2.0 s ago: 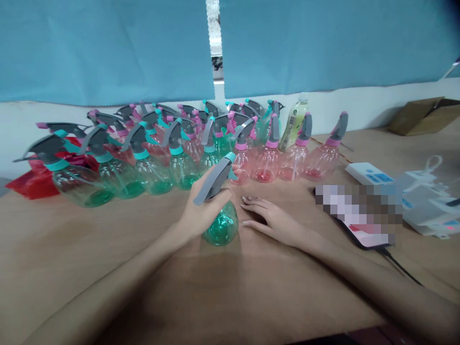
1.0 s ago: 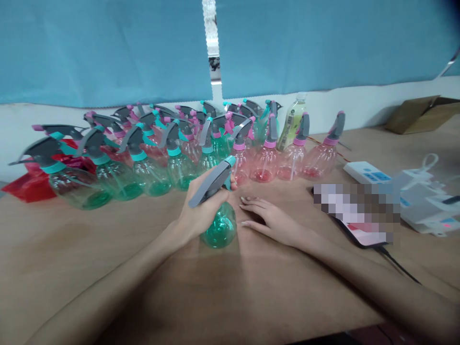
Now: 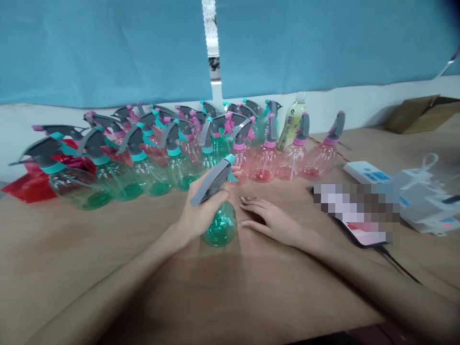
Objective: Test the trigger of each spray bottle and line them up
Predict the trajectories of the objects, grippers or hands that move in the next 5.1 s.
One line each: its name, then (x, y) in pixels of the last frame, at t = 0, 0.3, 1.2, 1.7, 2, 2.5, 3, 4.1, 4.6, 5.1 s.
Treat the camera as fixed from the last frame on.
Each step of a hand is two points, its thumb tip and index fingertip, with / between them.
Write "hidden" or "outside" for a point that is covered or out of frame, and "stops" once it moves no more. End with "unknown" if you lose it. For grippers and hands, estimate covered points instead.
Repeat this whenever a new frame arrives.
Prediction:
green spray bottle with grey and teal trigger head: (218, 210) (217, 210) (216, 211) (216, 211) (216, 210) (217, 210) (216, 210) (216, 212) (216, 213) (156, 239)

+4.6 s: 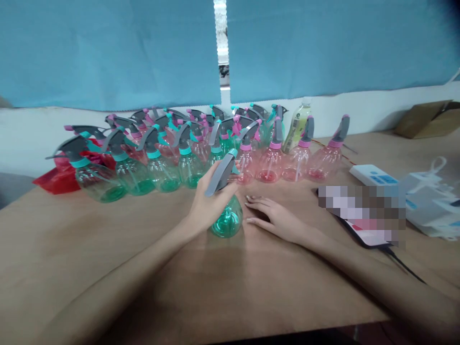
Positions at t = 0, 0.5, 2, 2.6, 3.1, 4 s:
green spray bottle with grey and teal trigger head: (225, 201) (173, 221) (52, 193) (49, 194) (43, 193) (31, 191)
left hand: (236, 183)/(239, 166) (195, 195)/(198, 175) (46, 162)/(55, 164) (58, 169)/(52, 171) unknown
right hand: (249, 222)/(244, 204) (250, 224)/(245, 207) (105, 207)/(111, 197) (114, 213)/(117, 202) (177, 207)/(176, 198) (209, 198)/(203, 192)

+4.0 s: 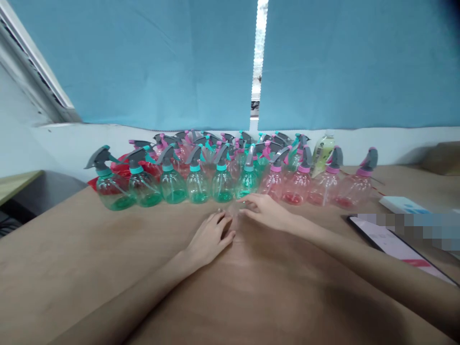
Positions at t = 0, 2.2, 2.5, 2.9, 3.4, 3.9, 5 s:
green spray bottle with grey and teal trigger head: (112, 185) hidden (108, 192) (109, 205) (110, 243) (267, 235) (272, 204)
right hand: (242, 210)/(236, 204) (129, 185)/(151, 172) (135, 188)/(152, 173) (131, 193)/(150, 175) (129, 264)/(154, 213) (250, 249)/(243, 221) (247, 228)/(241, 198)

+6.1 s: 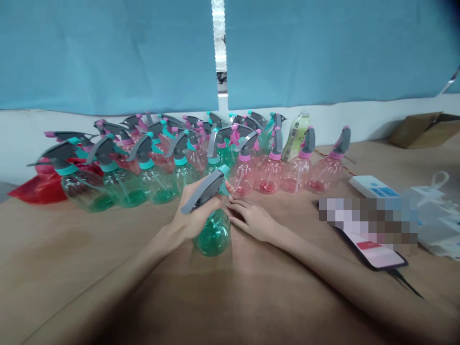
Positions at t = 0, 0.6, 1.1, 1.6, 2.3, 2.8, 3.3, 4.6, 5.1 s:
left hand: (221, 200)/(232, 188) (223, 200)/(230, 193) (221, 196)/(230, 176) (221, 197)/(231, 178) (221, 198)/(231, 185) (219, 200)/(227, 194) unknown

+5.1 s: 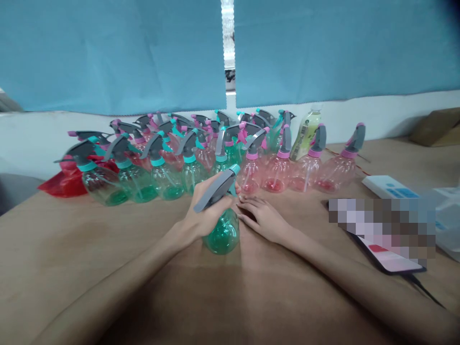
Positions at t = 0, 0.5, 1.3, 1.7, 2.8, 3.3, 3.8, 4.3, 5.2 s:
left hand: (232, 198)/(229, 197) (231, 198)/(235, 193) (234, 196)/(242, 173) (233, 196)/(241, 177) (232, 196)/(235, 193) (233, 195)/(239, 184) (233, 195)/(240, 179) (232, 194)/(238, 182) (229, 196)/(234, 194)

